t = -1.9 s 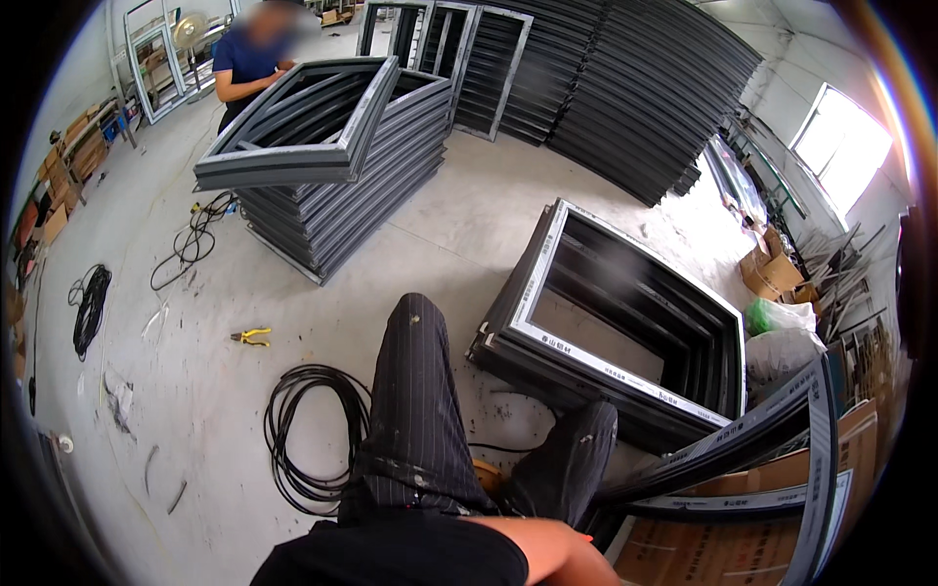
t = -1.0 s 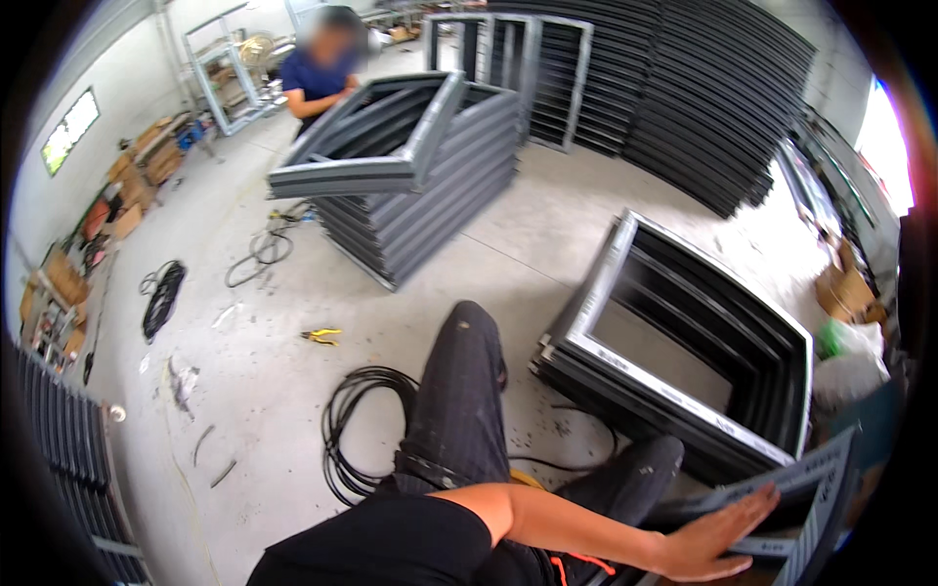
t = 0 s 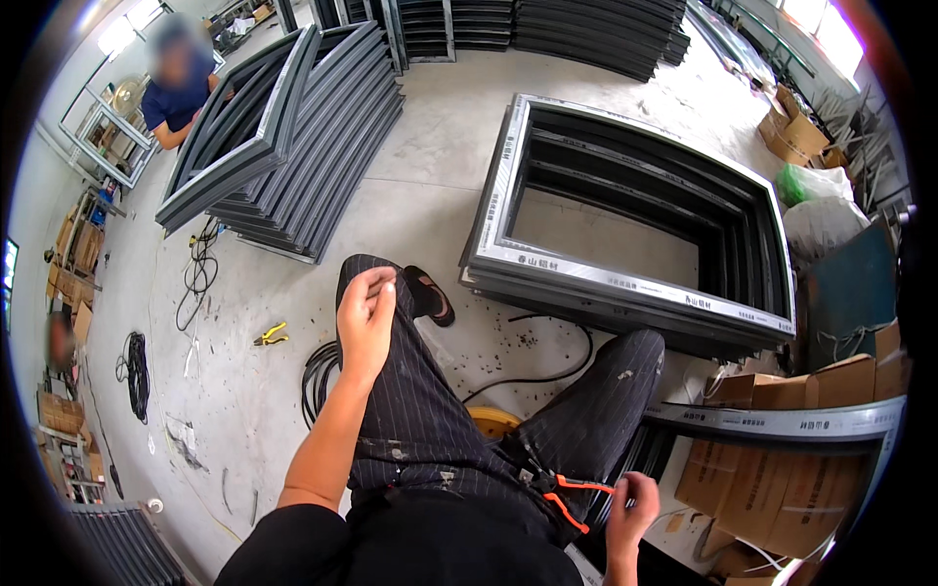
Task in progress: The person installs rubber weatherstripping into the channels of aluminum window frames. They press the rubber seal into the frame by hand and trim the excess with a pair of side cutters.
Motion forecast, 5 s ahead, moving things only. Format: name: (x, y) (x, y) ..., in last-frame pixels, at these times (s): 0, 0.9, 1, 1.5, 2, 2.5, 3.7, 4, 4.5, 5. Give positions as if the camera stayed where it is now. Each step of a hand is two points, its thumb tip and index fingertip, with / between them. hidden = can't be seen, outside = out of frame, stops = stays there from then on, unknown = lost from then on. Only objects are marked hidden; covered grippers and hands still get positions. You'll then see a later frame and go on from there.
orange-handled side cutters: (564, 494) (519, 369) (526, 371) (532, 377) (536, 381) (539, 384) (547, 390) (508, 370) (488, 407) (489, 431)
black rubber seal strip: (554, 377) (554, 377) (554, 377) (554, 377) (554, 377) (554, 377) (493, 380) (462, 349) (439, 334) (432, 323)
left hand: (389, 286)/(388, 273) (377, 297)/(349, 279) (378, 295)/(351, 278) (374, 292)/(350, 272) (375, 289)/(350, 269) (365, 305)/(342, 287) (349, 294)/(329, 275) (367, 306)/(351, 287) (447, 320)/(471, 326) (461, 352)/(467, 354)
right hand: (618, 484)/(627, 479) (526, 359)/(532, 370) (527, 359)/(532, 369) (550, 364)/(557, 366) (528, 369)/(537, 368) (531, 381)/(536, 380) (529, 377)/(533, 376) (485, 368)/(491, 369) (491, 410)/(481, 404) (490, 448)/(482, 422)

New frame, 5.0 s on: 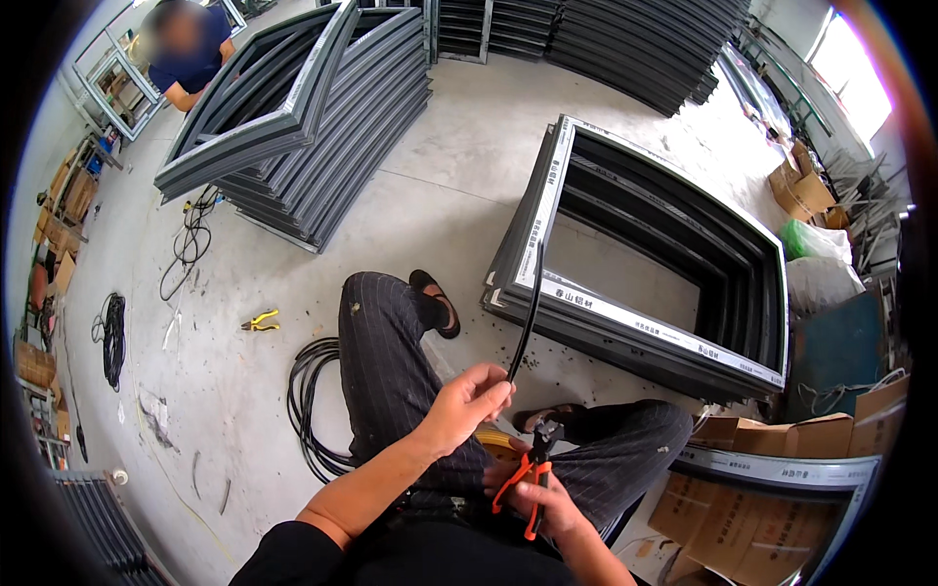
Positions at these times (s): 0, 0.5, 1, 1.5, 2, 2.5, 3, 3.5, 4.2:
orange-handled side cutters: (531, 472) (529, 439) (527, 438) (526, 438) (583, 439) (556, 524) (561, 508) stops
black rubber seal strip: (511, 374) (502, 387) (446, 381) (444, 390) (441, 372) (518, 342) (564, 296) (622, 254) (561, 292)
aluminum window frame with white film: (660, 252) (660, 252) (660, 252) (660, 252) (660, 252) (660, 252) (665, 249) (670, 243) (644, 234)
left hand: (505, 388)/(509, 389) (497, 412)/(497, 400) (490, 415)/(494, 401) (487, 416)/(492, 402) (494, 405)/(491, 398) (504, 388)/(506, 384) (541, 325)/(543, 331) (571, 297)/(561, 295) (524, 308)/(527, 314)
right hand: (519, 483)/(506, 453) (525, 464)/(540, 410) (526, 461)/(534, 413) (527, 458)/(534, 418) (581, 461)/(591, 431) (552, 536)/(566, 508) (671, 354)/(683, 358) (679, 338)/(706, 363) (653, 335)/(682, 331)

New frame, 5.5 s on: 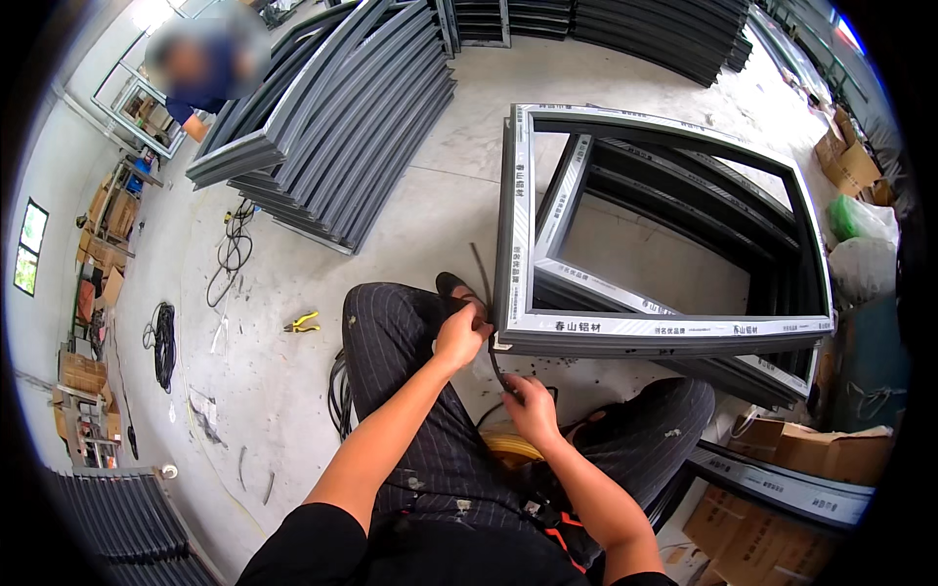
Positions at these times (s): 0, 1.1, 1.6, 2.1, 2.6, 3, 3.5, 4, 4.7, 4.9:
black rubber seal strip: (495, 363) (498, 392) (496, 390) (496, 390) (498, 390) (497, 390) (496, 390) (513, 387) stops
aluminum window frame with white film: (663, 224) (664, 248) stops
left hand: (488, 326)/(480, 320) (501, 361)/(502, 363) (498, 351)/(501, 355) (500, 319)/(504, 327) (503, 302)/(505, 314) (501, 294)/(498, 302) (496, 271)/(506, 283) (495, 282)/(501, 297) (501, 345)/(489, 343) (501, 347)/(492, 346)
right hand: (507, 396)/(508, 379) (507, 420)/(504, 412) (508, 421)/(506, 413) (508, 420)/(506, 411) (509, 419)/(507, 410) (509, 420)/(507, 411) (511, 417)/(511, 404) (520, 401)/(527, 391) stops

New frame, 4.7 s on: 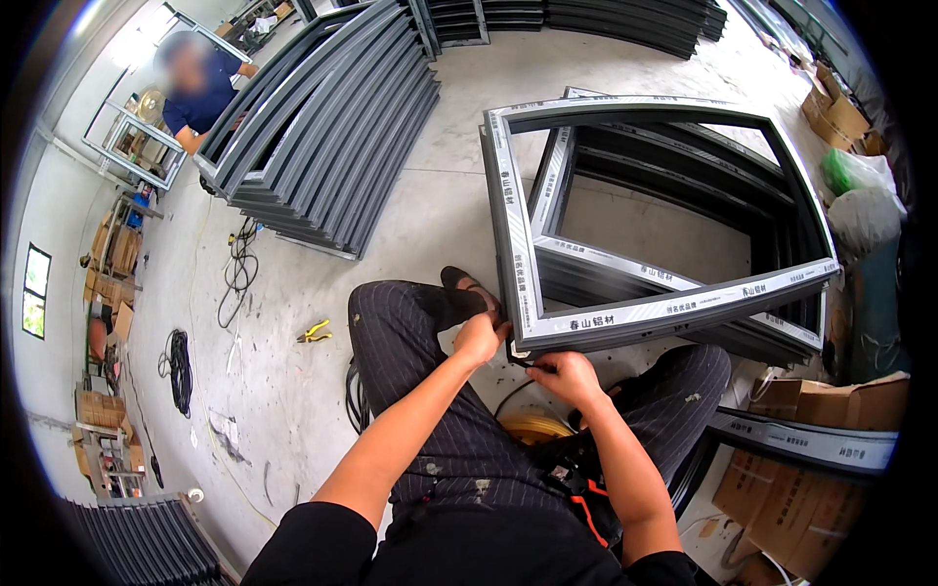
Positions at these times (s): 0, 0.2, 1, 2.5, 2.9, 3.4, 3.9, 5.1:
black rubber seal strip: (520, 362) (520, 361) (534, 364) (678, 260) (656, 204) (675, 227) (637, 295) (733, 386)
aluminum window frame with white film: (657, 215) (657, 215) (657, 215) (639, 174) (624, 176) (619, 154) (643, 195) (651, 213)
left hand: (508, 327)/(496, 327) (508, 329)/(499, 329) (512, 350)/(514, 360) (469, 253)/(470, 260) (446, 205)/(447, 213) (439, 172)/(441, 181) (445, 184)/(451, 189) (468, 197)/(471, 205)
right hand: (532, 374)/(539, 368) (533, 372)/(539, 366) (552, 371)/(560, 366) (713, 255)/(725, 249) (671, 202)/(689, 213) (697, 228)/(705, 240) (649, 282)/(662, 293) (801, 425)/(804, 426)

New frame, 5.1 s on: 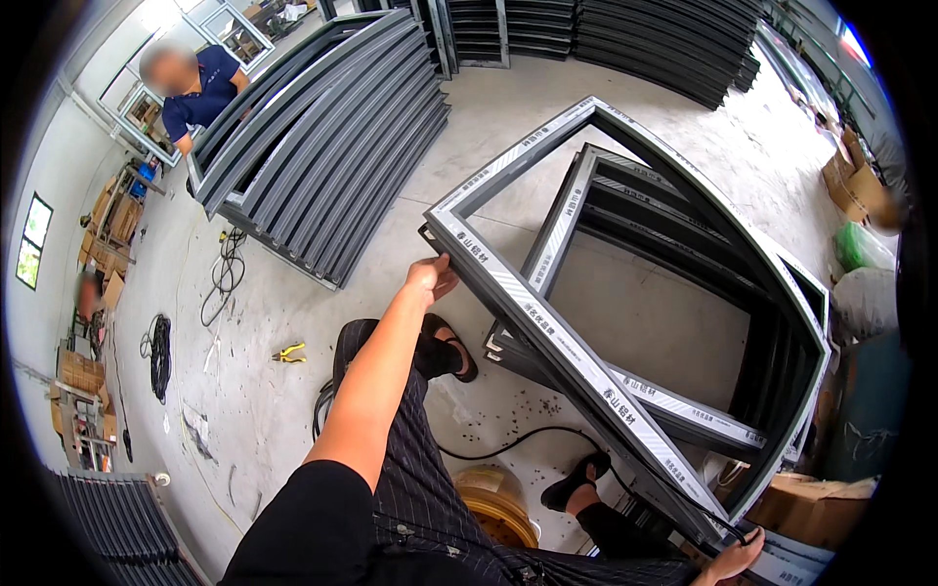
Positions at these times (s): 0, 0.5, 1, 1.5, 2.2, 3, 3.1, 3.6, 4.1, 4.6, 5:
black rubber seal strip: (689, 501) (691, 497) (692, 501) (693, 499) (698, 502) (695, 507) (695, 508) (693, 517) (695, 543) (634, 556) (681, 546)
aluminum window frame with white film: (642, 300) (636, 298) (635, 299) (640, 299) (649, 307) (656, 310) (654, 311) (657, 314) (655, 319) (648, 300) (647, 307)
left hand: (445, 257)/(448, 264) (466, 281)/(467, 288) (469, 279)/(473, 290) (481, 297)/(478, 301) (494, 302)/(489, 304) (522, 330)/(524, 350) (526, 339)/(527, 353) (508, 335)/(521, 346) (520, 335)/(532, 345) (516, 335)/(524, 347) (528, 343)/(526, 348)
right hand: (758, 525)/(761, 524) (760, 520)/(764, 518) (751, 521)/(756, 518) (752, 514)/(755, 512) (752, 515)/(754, 513) (736, 524)/(737, 524) (734, 523)/(735, 523) (708, 539)/(727, 530) (707, 574)/(717, 573) outside (728, 584)/outside

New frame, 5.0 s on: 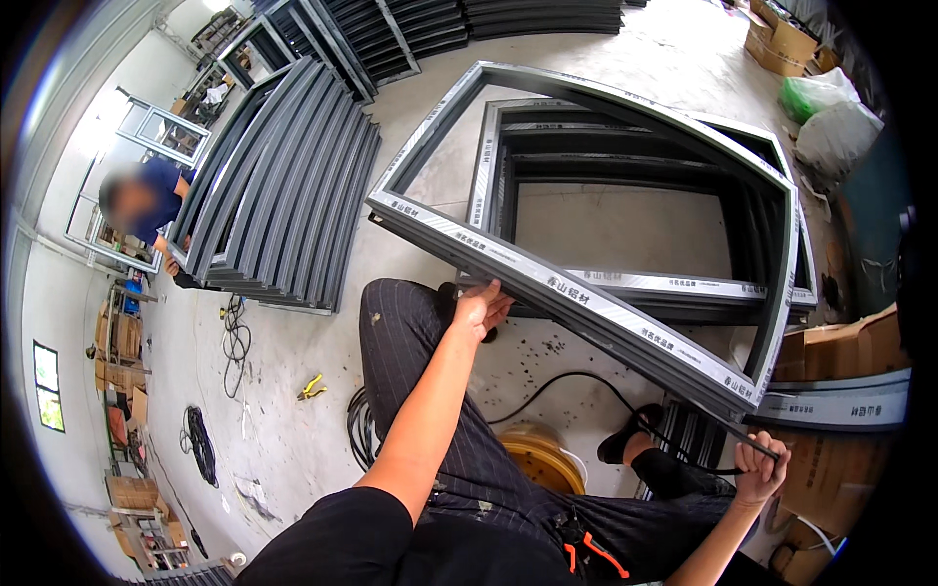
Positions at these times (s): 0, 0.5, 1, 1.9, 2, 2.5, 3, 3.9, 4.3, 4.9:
black rubber seal strip: (718, 420) (717, 415) (724, 411) (722, 406) (722, 411) (723, 409) (727, 408) (632, 391) (599, 441) (595, 446)
aluminum window frame with white film: (594, 209) (599, 209) (611, 209) (607, 205) (612, 208) (630, 214) (623, 210) (599, 206) (599, 223) (605, 220)
left hand: (497, 279)/(500, 286) (511, 286)/(511, 294) (562, 315)/(559, 321) (527, 295)/(543, 320) (575, 322)/(579, 339) (612, 343)/(609, 351) (579, 328)/(574, 333) (522, 209)/(512, 197) (522, 299)/(529, 307) (525, 300)/(533, 310)
right hand: (792, 448)/(763, 480) (757, 427)/(755, 434) (753, 420)/(756, 428) (750, 418)/(755, 426) (748, 421)/(753, 429) (743, 420)/(748, 427) (750, 420)/(755, 425) (673, 404)/(678, 370) (609, 470)/(609, 447) (609, 474)/(613, 462)

